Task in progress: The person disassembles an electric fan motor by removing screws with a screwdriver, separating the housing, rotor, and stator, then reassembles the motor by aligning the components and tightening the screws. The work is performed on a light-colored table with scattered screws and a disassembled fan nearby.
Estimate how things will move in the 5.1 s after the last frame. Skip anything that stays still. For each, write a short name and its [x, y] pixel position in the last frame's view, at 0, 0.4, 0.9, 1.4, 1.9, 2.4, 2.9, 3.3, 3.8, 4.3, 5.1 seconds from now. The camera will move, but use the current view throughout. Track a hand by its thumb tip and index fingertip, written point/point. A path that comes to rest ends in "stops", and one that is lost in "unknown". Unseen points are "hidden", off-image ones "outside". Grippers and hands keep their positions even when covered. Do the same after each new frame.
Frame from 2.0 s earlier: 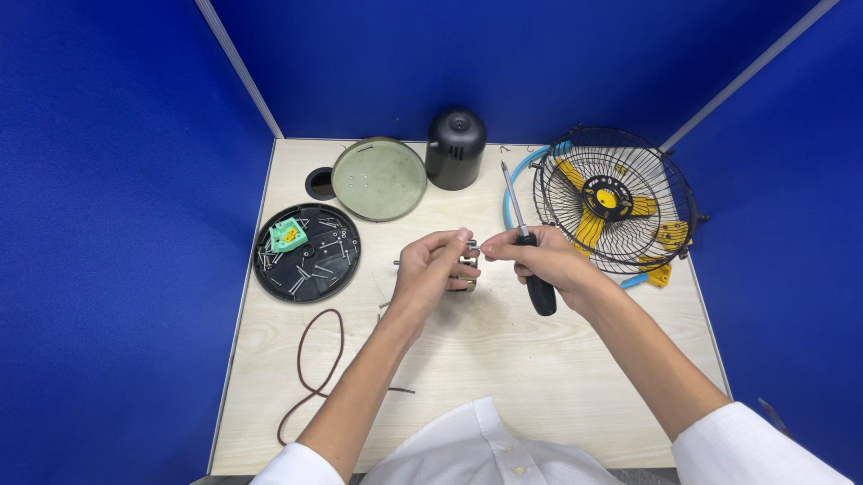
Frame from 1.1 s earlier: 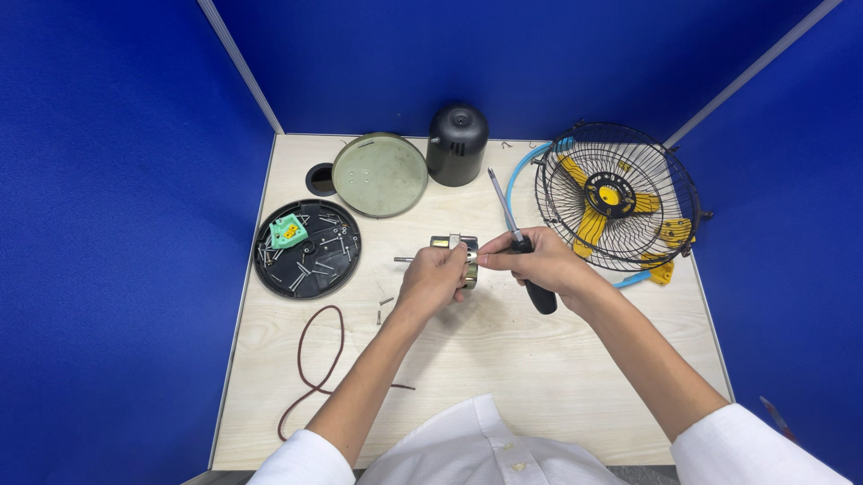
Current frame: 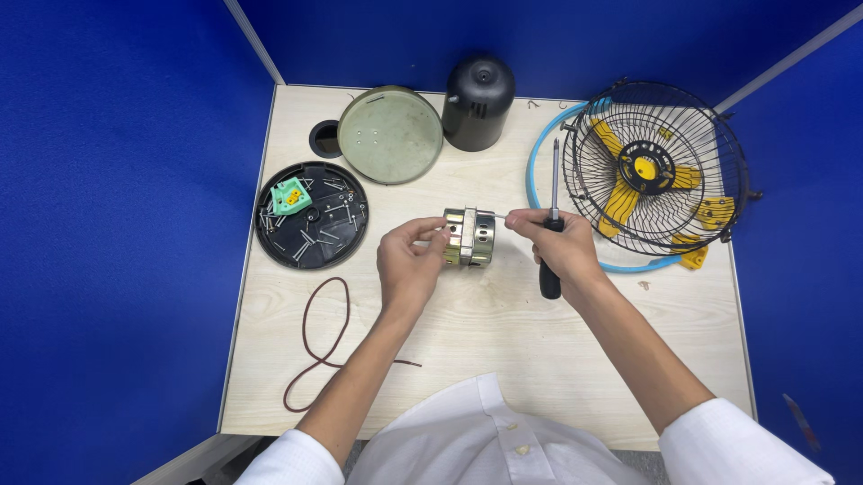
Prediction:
black-handled screwdriver: [553, 222] [542, 207] [537, 207] [539, 209] [537, 207] [536, 208] [534, 208] [536, 210] [537, 209] stops
long silver screw: [498, 217] [487, 206] stops
left hand: [446, 232]/[444, 223] [446, 207]/[440, 199] [445, 208]/[441, 201] [446, 207]/[443, 201] [442, 203]/[437, 197] [441, 202]/[437, 194] [442, 203]/[438, 197] [439, 204]/[434, 199] [446, 205]/[438, 199] [449, 204]/[442, 198] [449, 200]/[447, 195]
right hand: [509, 224]/[511, 223] [499, 207]/[500, 210] [495, 208]/[496, 210] stops

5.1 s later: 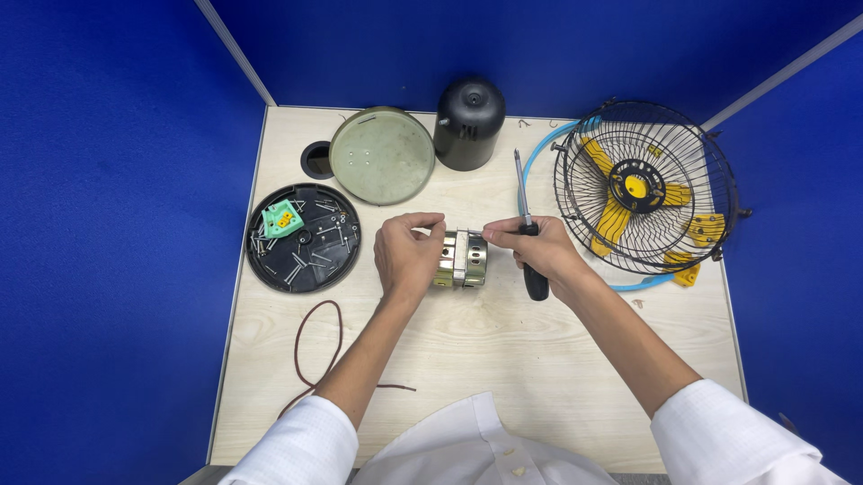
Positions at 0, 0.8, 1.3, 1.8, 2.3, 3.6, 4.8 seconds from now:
black-handled screwdriver: [529, 228] [519, 221] [520, 221] [521, 222] [517, 218] [506, 212] [505, 224]
long silver screw: [475, 232] [472, 230] [471, 230] [472, 230] [469, 229] [466, 228] [457, 231]
right hand: [487, 239]/[488, 238] [483, 239]/[483, 235] [485, 235]/[484, 235] [485, 237]/[484, 236] [475, 236]/[478, 226] [477, 232]/[482, 221] [469, 238]/[473, 228]

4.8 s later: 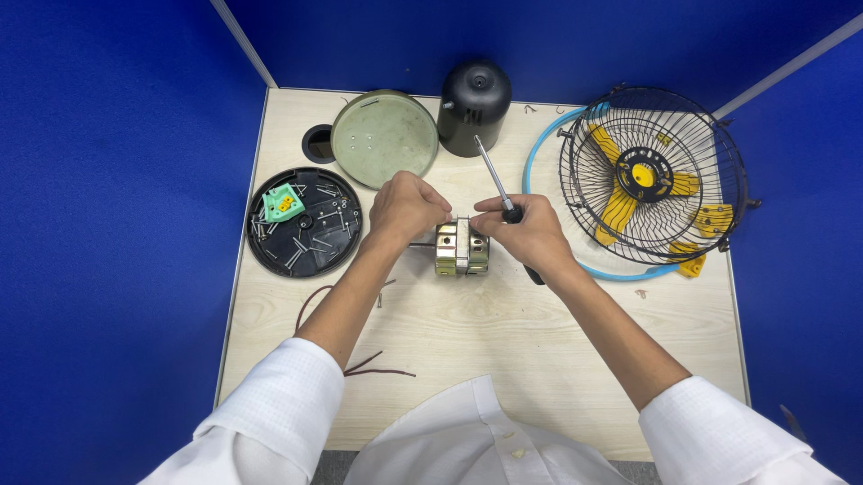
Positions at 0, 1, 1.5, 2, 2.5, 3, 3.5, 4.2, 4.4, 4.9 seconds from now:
black-handled screwdriver: [511, 212] [504, 214] [498, 217] [493, 221] [504, 222] [507, 221] [500, 214] [500, 230] stops
left hand: [448, 217]/[445, 213] [442, 223]/[441, 221] [444, 227]/[440, 223] [467, 237]/[447, 235] [484, 259]/[448, 216] [495, 277]/[439, 199] [477, 281]/[447, 192] [462, 289]/[470, 195] [460, 289]/[472, 198] [486, 279]/[470, 194]
right hand: [474, 225]/[479, 215] [467, 229]/[474, 216] [458, 233]/[470, 219] [465, 234]/[468, 225] [467, 237]/[475, 228] [469, 237]/[474, 228] [471, 232]/[467, 223] [478, 260]/[476, 240] stops

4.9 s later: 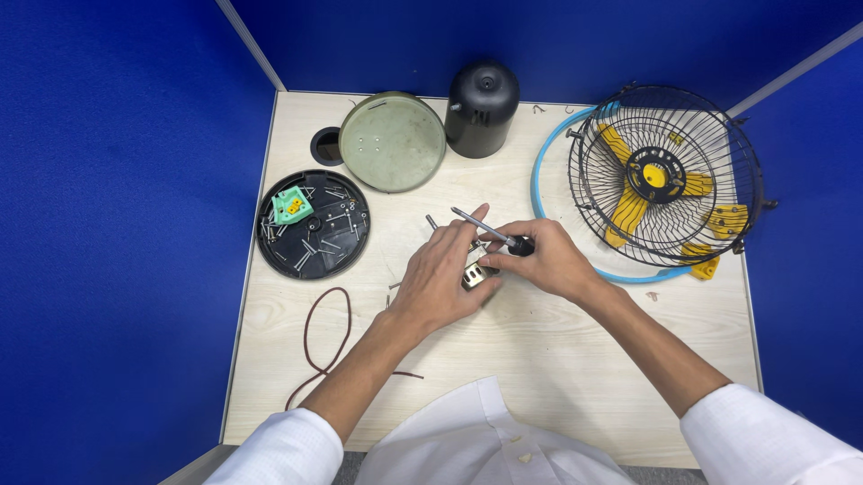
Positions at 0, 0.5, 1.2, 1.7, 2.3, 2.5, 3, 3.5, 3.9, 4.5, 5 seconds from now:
black-handled screwdriver: [514, 242] [518, 249] [510, 255] [515, 249] [516, 255] [513, 256] [511, 258] [510, 259] [512, 257] [502, 264] [515, 253]
left hand: [498, 288]/[481, 203] [491, 284]/[479, 200] [489, 290]/[482, 198] [484, 291]/[481, 202] [479, 292]/[486, 211] [477, 291]/[485, 209] [481, 292]/[485, 217] [481, 295]/[480, 221] [483, 294]/[484, 219] [481, 287]/[479, 216] [484, 292]/[485, 227]

